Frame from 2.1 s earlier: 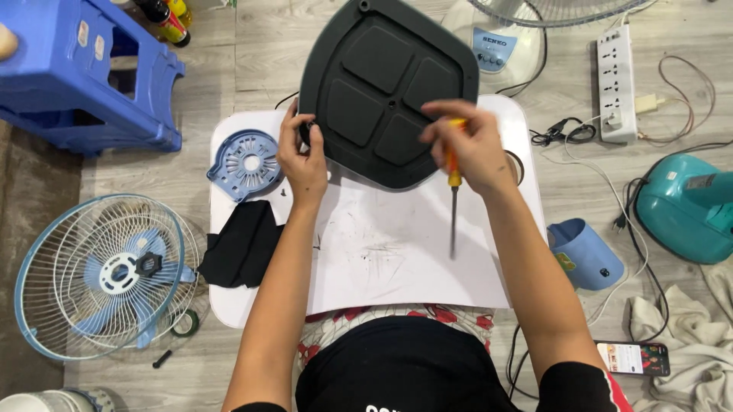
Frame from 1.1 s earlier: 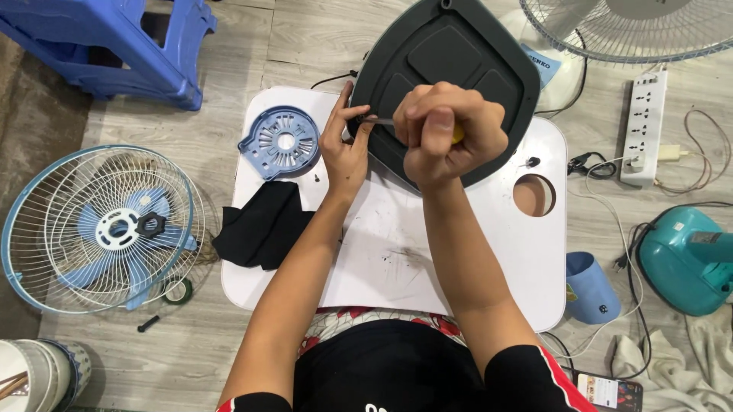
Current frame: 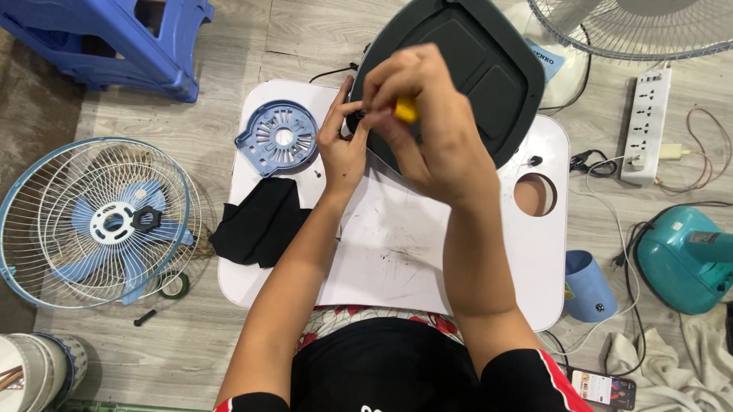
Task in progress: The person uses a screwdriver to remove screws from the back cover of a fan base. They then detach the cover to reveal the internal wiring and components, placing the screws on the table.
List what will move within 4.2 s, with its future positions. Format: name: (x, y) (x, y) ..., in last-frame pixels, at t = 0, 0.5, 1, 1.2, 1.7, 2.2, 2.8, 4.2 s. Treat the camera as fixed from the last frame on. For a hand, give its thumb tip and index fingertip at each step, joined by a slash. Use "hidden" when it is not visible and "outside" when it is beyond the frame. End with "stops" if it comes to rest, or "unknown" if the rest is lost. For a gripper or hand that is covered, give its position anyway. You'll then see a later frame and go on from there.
yellow and red screwdriver handle: (404, 110) (392, 144) (396, 121) (338, 139) (335, 121) (357, 65) (327, 57) outside
screw with black rubber foot: hidden hidden hidden hidden hidden (351, 122) (351, 121) (540, 157)
left hand: (374, 112)/(367, 105) (366, 114)/(370, 101) (366, 122)/(370, 98) (362, 120)/(370, 110) (366, 119)/(345, 102) (358, 112)/(351, 114) (364, 113)/(349, 114) (531, 105)/(558, 94)
right hand: (368, 106)/(382, 106) (377, 147)/(354, 129) (395, 135)/(349, 127) (369, 146)/(350, 82) (344, 121)/(346, 115) (348, 110)/(341, 99) (353, 98)/(345, 102) outside

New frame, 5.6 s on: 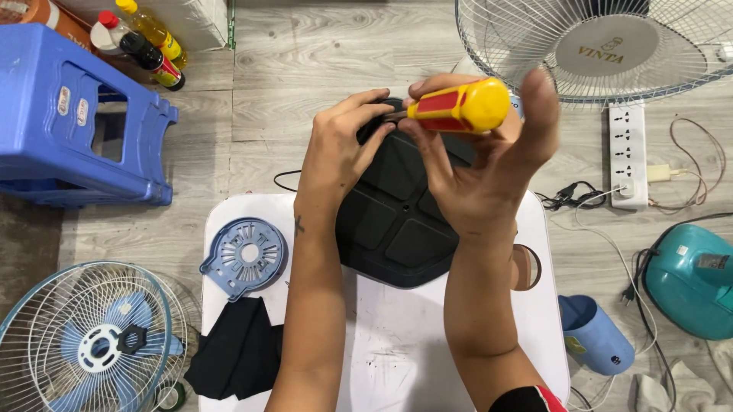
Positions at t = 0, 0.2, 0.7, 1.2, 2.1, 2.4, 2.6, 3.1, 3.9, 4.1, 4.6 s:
yellow and red screwdriver handle: (460, 108) (448, 117) (442, 150) (454, 149) (464, 143) (452, 141) (460, 144) (470, 145) (492, 120) (484, 136) (487, 127)
metal screwdriver shaft: (395, 114) (392, 118) (386, 127) (389, 129) (392, 126) (390, 126) (398, 129) (397, 129) (405, 123) stops
right hand: (409, 118)/(522, 75) (417, 122)/(468, 102) (421, 140)/(458, 126) (436, 144)/(476, 116) (449, 152)/(525, 99) (443, 155)/(465, 118) (435, 142)/(483, 121) (439, 142)/(498, 125) (505, 127)/(546, 63) (443, 144)/(512, 97) (464, 135)/(521, 86)

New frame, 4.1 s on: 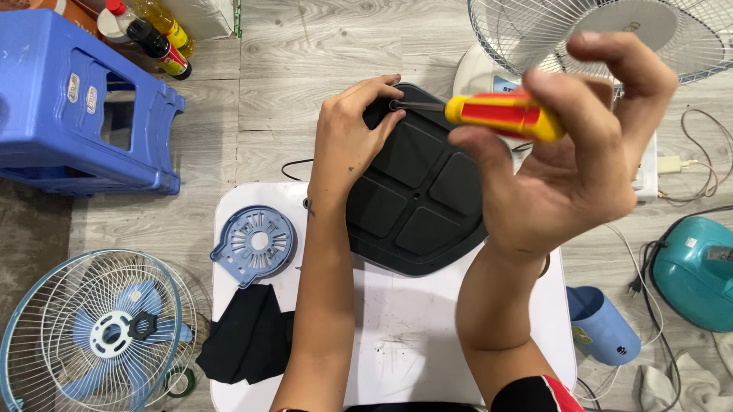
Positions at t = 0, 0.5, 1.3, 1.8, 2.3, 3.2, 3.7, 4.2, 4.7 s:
dark plastic fan base cover: (415, 181) (414, 180) (414, 181) (414, 180) (415, 180) (414, 177) (402, 170) (420, 178) (420, 178)
yellow and red screwdriver handle: (504, 114) (508, 104) (521, 104) (502, 112) (506, 107) (572, 194) (572, 186) stops
metal screwdriver shaft: (421, 105) (421, 103) (425, 104) (418, 107) (419, 109) (551, 281) (555, 286) stops
left hand: (403, 110)/(402, 94) (404, 111)/(399, 94) (400, 114)/(399, 96) (398, 113)/(401, 96) (406, 112)/(399, 95) (406, 120)/(427, 81) (400, 101)/(394, 89) (496, 150)/(487, 137) (509, 196)/(509, 206)
right hand: (462, 123)/(534, 74) (484, 114)/(544, 62) (536, 116)/(581, 43) (477, 120)/(534, 77) (488, 105)/(559, 62) (583, 181)/(579, 167) (575, 183)/(567, 166) (573, 182)/(563, 165) (569, 180)/(562, 165)

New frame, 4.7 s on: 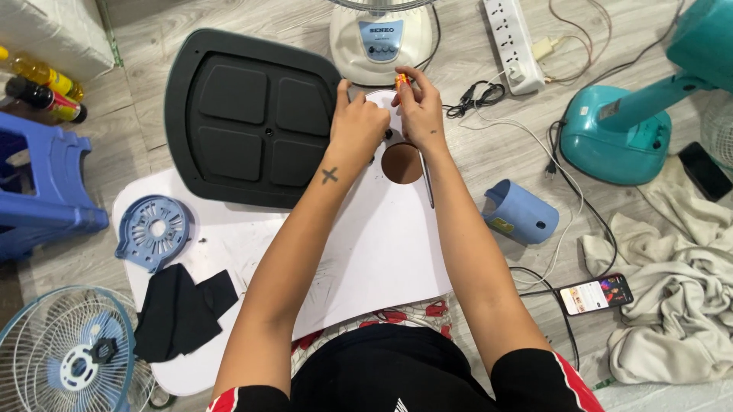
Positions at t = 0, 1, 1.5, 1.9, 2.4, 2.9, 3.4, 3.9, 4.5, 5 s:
dark plastic fan base cover: (259, 120) (258, 117) (259, 117) (258, 116) (259, 119) (251, 125) (240, 130) stops
yellow and red screwdriver handle: (402, 85) (321, 198) (314, 249) stops
metal screwdriver shaft: (427, 181) (384, 224) (381, 233) (379, 239) stops
left hand: (370, 118)/(374, 126) (259, 164)/(209, 125) (255, 163)/(219, 132) (296, 161)/(288, 148) (332, 174)/(320, 149) (310, 167)/(307, 151) (301, 164)/(290, 163) (300, 140)/(275, 104) (301, 144)/(285, 128) (294, 146)/(279, 128)
right hand: (403, 82)/(395, 72) (318, 215)/(303, 193) (308, 231)/(301, 225) (366, 111)/(360, 76) (351, 124)/(344, 94) (344, 129)/(339, 98) (333, 139)/(324, 114) (330, 129)/(322, 111) (332, 122)/(321, 109) (334, 123)/(322, 109)

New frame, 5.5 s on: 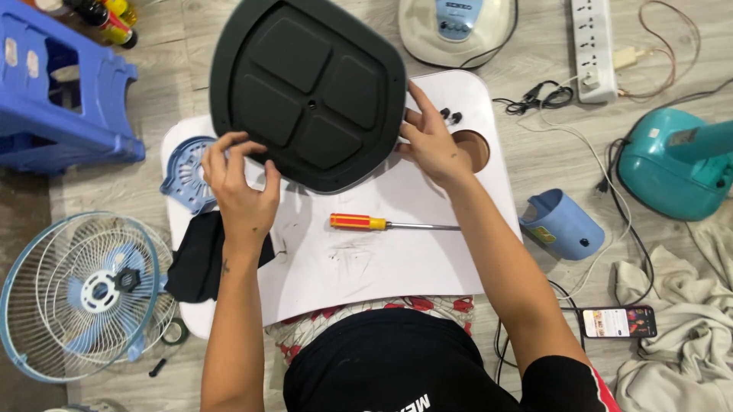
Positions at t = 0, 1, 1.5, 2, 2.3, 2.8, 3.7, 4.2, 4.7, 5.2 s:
yellow and red screwdriver handle: (359, 222) (359, 222) (359, 222) (359, 222) (353, 222) (370, 221) (334, 219) (317, 217) stops
metal screwdriver shaft: (426, 225) (426, 225) (426, 225) (426, 225) (449, 225) (424, 222) (439, 164) (425, 137) (433, 122) (425, 124)
left hand: (269, 164)/(262, 154) (341, 159)/(331, 129) (301, 133)/(284, 110) (229, 140)/(192, 106) (242, 142)/(206, 107) (380, 234)/(381, 210) (345, 230)/(345, 212) (385, 168)/(380, 106) (391, 154)/(376, 105) (384, 159)/(372, 103)
right hand: (398, 131)/(403, 81) (386, 161)/(385, 101) (390, 157)/(401, 96) (339, 147)/(323, 122) (342, 226)/(333, 205) (433, 239)/(427, 218) (461, 190)/(451, 178) (454, 162)/(436, 142) (469, 148)/(448, 134) (455, 148)/(437, 137)

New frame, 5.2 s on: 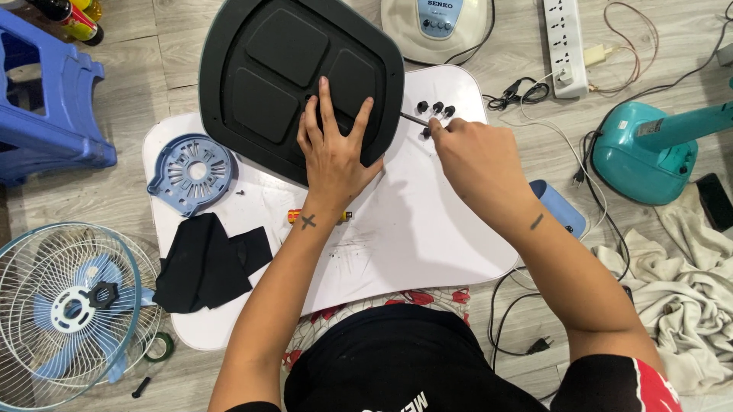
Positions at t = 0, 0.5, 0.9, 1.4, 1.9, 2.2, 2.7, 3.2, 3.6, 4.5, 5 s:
dark plastic fan base cover: (301, 87) (304, 85) (305, 85) (306, 84) (305, 84) (305, 84) (307, 83) (306, 79) (302, 84) (292, 79) (188, 55)
metal screwdriver shaft: (418, 120) (419, 119) (426, 128) (398, 154) (423, 128) (418, 121) (412, 121) (420, 130) (416, 138) (400, 155) (394, 158)
left hand: (380, 156)/(370, 98) (381, 160)/(374, 109) (383, 156)/(373, 103) (386, 158)/(374, 102) (387, 154)/(372, 105) (381, 160)/(375, 107) (381, 160)/(376, 110) (387, 160)/(376, 110) (386, 157)/(374, 113) (379, 160)/(361, 126) (157, 102)/(124, 66)
right hand: (455, 142)/(436, 131) (457, 134)/(450, 139) (454, 144)/(436, 130) (421, 166)/(405, 153) (454, 149)/(434, 131) (457, 143)/(435, 136) (438, 137)/(431, 130) (436, 154)/(422, 132) (428, 151)/(414, 135) (417, 164)/(406, 150) (414, 165)/(404, 157)

